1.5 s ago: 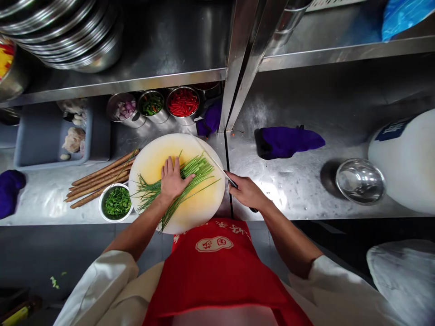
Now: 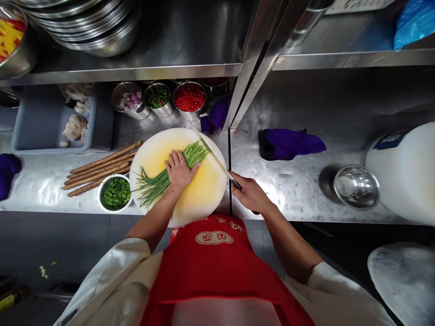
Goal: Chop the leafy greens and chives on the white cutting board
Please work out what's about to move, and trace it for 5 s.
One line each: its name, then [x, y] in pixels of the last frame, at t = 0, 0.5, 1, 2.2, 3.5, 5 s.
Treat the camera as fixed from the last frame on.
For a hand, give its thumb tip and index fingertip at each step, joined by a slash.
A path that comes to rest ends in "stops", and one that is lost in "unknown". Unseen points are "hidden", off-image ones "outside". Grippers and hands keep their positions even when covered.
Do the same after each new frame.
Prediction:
steel cleaver with black handle: [220, 164] [224, 161] [215, 160] [212, 165] [205, 174] [197, 164]
bunch of green chives: [171, 174] [172, 174] [172, 176] [169, 180] [164, 184] [159, 189]
left hand: [199, 166]/[180, 154] [199, 170]/[179, 154] [198, 169]/[179, 155] [192, 170]/[173, 156] [190, 176]/[171, 164] [186, 177]/[175, 165]
right hand: [232, 186]/[223, 171] [238, 183]/[226, 171] [233, 182]/[221, 169] [228, 187]/[216, 174] [223, 194]/[210, 183] [209, 182]/[211, 185]

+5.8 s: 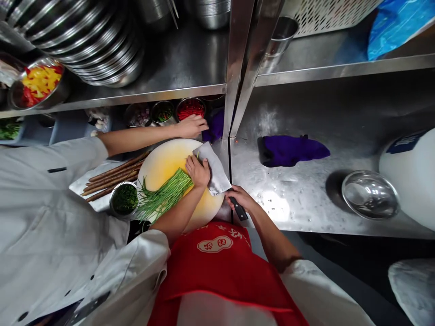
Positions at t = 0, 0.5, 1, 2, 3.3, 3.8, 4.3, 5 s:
steel cleaver with black handle: [217, 176] [222, 187] [218, 196] [210, 189] [118, 188] [149, 205] [206, 178] [200, 186]
left hand: [204, 159]/[193, 156] [211, 165]/[206, 158] unknown
right hand: [225, 195]/[226, 194] [226, 211]/[228, 208] [217, 235]/[214, 207] [201, 212]/[208, 188] [95, 206]/[122, 199] [125, 223]/[158, 210] [209, 211]/[212, 189] [211, 208]/[209, 199]

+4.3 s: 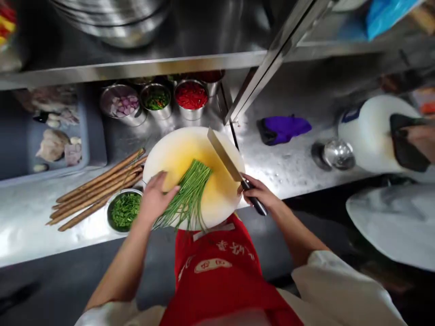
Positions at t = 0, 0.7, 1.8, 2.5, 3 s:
steel cleaver with black handle: [231, 166] [229, 173] [205, 173] [211, 176] [210, 172]
bunch of green chives: [188, 193] [178, 196] stops
left hand: [183, 185]/[172, 171] [202, 181]/[188, 171] [203, 181]/[192, 170] [202, 184]/[189, 174] [204, 187]/[186, 176]
right hand: [247, 196]/[237, 176] [247, 193]/[240, 185] [227, 187]/[222, 183] [235, 193]/[230, 189] [234, 192]/[228, 186]

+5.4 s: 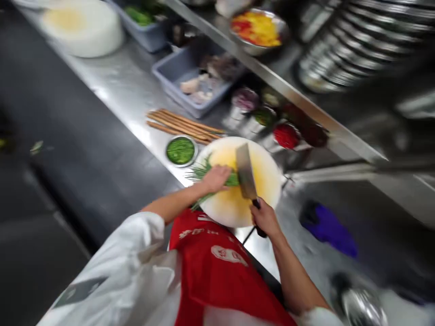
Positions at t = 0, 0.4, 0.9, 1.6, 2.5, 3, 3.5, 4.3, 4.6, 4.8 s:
steel cleaver with black handle: [247, 181] [252, 193] [248, 184] [247, 183] [244, 198] [239, 191] [236, 191] [251, 191] [251, 203] [244, 192]
bunch of green chives: [214, 178] [224, 177] [223, 177] [223, 176] [223, 178] [220, 174] [225, 183] [231, 180] stops
left hand: [234, 188]/[236, 172] [234, 191]/[236, 183] [235, 188]/[236, 183] [233, 188]/[234, 184] [232, 184]/[230, 184] [230, 181]/[228, 182] [227, 198]/[228, 185] [232, 192]/[234, 187] stops
right hand: [255, 208]/[254, 209] [261, 228]/[256, 222] [251, 209]/[249, 205] [252, 214]/[250, 208] [251, 225]/[247, 221] [252, 228]/[246, 222] [239, 215]/[235, 213] [257, 225]/[253, 219] [263, 240]/[257, 234] [252, 224]/[250, 220]

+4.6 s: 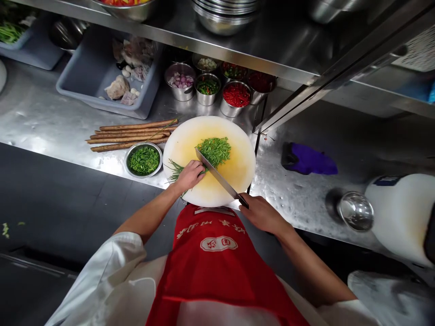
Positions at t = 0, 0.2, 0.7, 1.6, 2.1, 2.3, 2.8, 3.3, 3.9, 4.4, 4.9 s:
steel cleaver with black handle: [220, 178] [212, 172] [216, 179] [208, 173] [205, 173] [209, 183] [204, 176] [200, 176] [196, 180] [193, 182] [194, 186]
bunch of green chives: [198, 166] [199, 165] [200, 167] [199, 166] [199, 168] [200, 167] [200, 166] [201, 164] [204, 162] stops
left hand: [205, 174]/[205, 173] [205, 174]/[205, 173] [203, 176]/[203, 175] [198, 177]/[198, 176] [197, 179]/[198, 178] [199, 188]/[196, 181] [196, 184]/[195, 180] [194, 183]/[195, 181] [192, 187]/[193, 184] [191, 187]/[192, 186] [188, 187]/[190, 186]
right hand: [242, 205]/[237, 203] [231, 196]/[229, 193] [232, 203]/[229, 200] [226, 199]/[224, 195] [222, 198]/[219, 194] [229, 211]/[227, 210] [222, 204]/[220, 199] [215, 202]/[213, 198] [211, 205]/[209, 199] [208, 208]/[207, 202] [209, 215]/[207, 209]

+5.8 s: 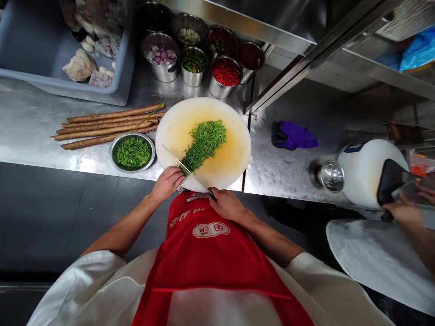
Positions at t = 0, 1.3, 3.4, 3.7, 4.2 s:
steel cleaver with black handle: [191, 174] [202, 175] outside [41, 93] [167, 174]
left hand: [184, 178]/[186, 176] [181, 171]/[182, 169] outside outside [181, 144]/[192, 129]
right hand: [211, 198]/[207, 192] [219, 198]/[221, 195] outside [19, 144]/[27, 115] [158, 219]/[156, 191]

